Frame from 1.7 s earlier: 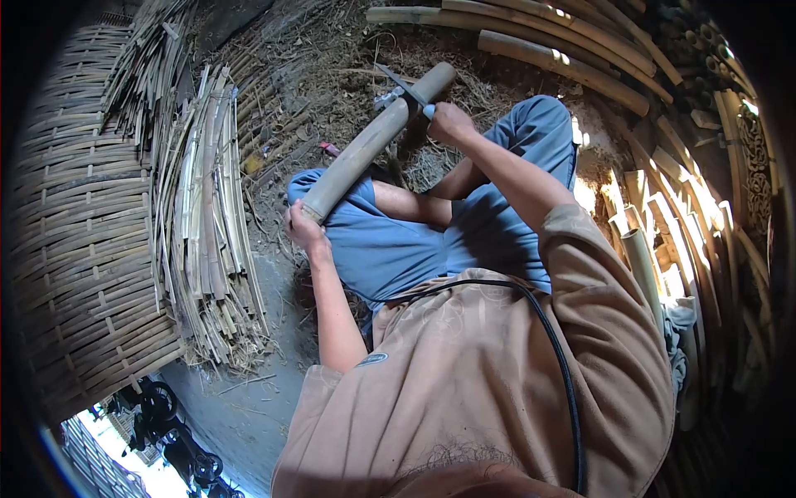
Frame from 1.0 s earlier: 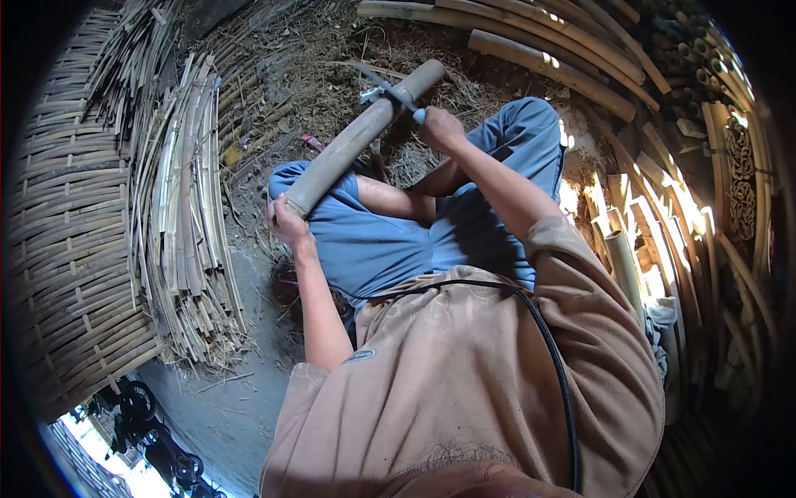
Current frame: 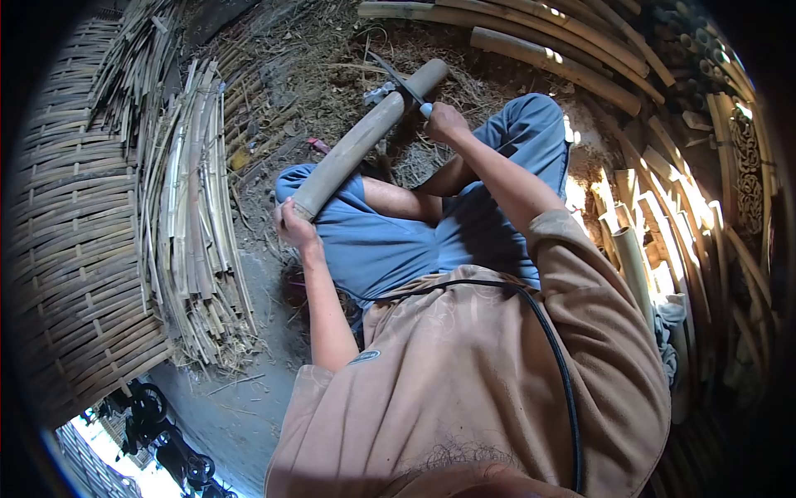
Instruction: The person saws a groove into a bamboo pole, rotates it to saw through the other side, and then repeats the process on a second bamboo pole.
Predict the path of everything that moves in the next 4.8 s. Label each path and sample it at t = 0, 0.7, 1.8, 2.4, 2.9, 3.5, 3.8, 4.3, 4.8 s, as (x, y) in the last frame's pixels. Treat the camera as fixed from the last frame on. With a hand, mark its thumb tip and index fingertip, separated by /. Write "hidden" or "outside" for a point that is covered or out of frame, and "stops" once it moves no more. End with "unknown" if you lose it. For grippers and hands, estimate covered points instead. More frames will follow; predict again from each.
long knife with blue handle: (408, 90) (408, 92) (409, 100) (412, 91) (403, 106) (412, 104) (403, 109) (407, 103) (402, 108)
right hand: (431, 123)/(435, 116) (422, 132)/(432, 128) (431, 133)/(433, 123) (434, 121)/(437, 116) (426, 133)/(425, 127) (433, 132)/(436, 125) (426, 137)/(427, 129) (434, 138)/(438, 131) (426, 139)/(430, 130)

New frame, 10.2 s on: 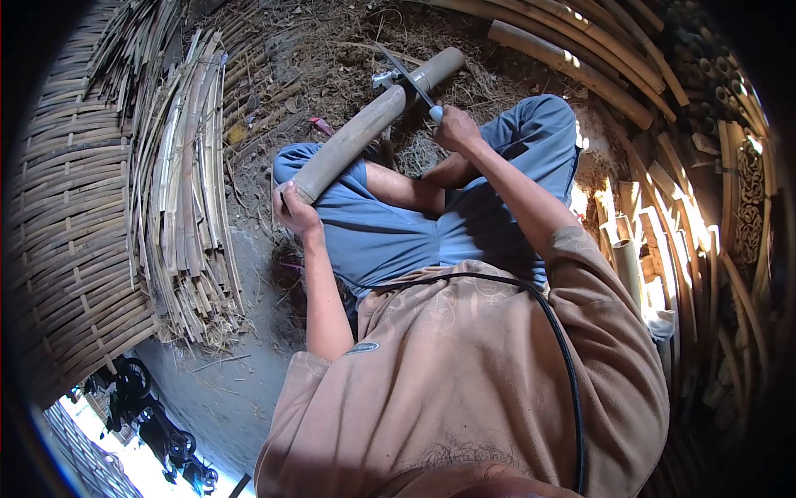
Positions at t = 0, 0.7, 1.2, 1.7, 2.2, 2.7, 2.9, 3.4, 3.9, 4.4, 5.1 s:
long knife with blue handle: (415, 86) (415, 87) (416, 87) (415, 90) (421, 86) (421, 84) (421, 85) (424, 85) (403, 95) (387, 154) (429, 103)
left hand: (285, 185)/(294, 184) (285, 185)/(294, 185) (285, 186)/(294, 185) (287, 185)/(294, 183) (285, 184)/(293, 185) (286, 185)/(293, 183) (286, 185)/(293, 183) (285, 185)/(292, 186) (281, 187)/(282, 187) (292, 178)/(283, 167) (314, 176)/(289, 164)
right hand: (440, 127)/(443, 118) (442, 126)/(443, 115) (442, 129)/(445, 119) (438, 139)/(441, 125) (437, 137)/(446, 125) (436, 137)/(447, 125) (436, 137)/(447, 124) (437, 135)/(449, 120) (434, 150)/(443, 130) (411, 173)/(414, 158) (439, 125)/(450, 119)

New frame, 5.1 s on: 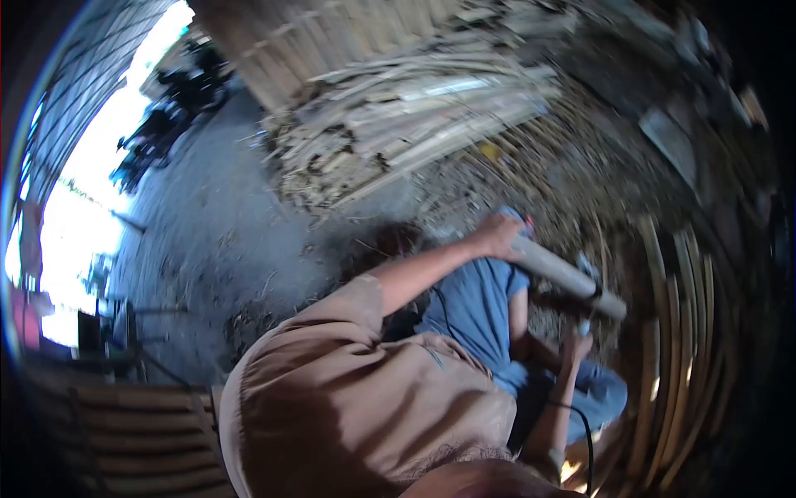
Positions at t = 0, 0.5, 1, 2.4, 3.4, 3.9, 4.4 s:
short thick bamboo pole: (566, 276) (563, 288) (655, 284) outside stops
long knife with blue handle: (587, 311) (598, 320) (616, 356) (606, 353) (610, 345) (613, 329) (593, 304)
long greenish bamboo pole: outside outside outside outside (615, 285) (578, 296) (587, 304)
left hand: (521, 255)/(520, 230) (517, 290)/(512, 272) (589, 321)/(587, 306) outside (501, 293)/(504, 269) (478, 293)/(478, 270) (478, 308)/(474, 293)
right hand: (574, 327)/(580, 332) (572, 339)/(572, 342) (591, 350)/(584, 353) (571, 365)/(570, 366) (582, 352)/(574, 356) (581, 344)/(584, 346) (566, 339)/(579, 333)

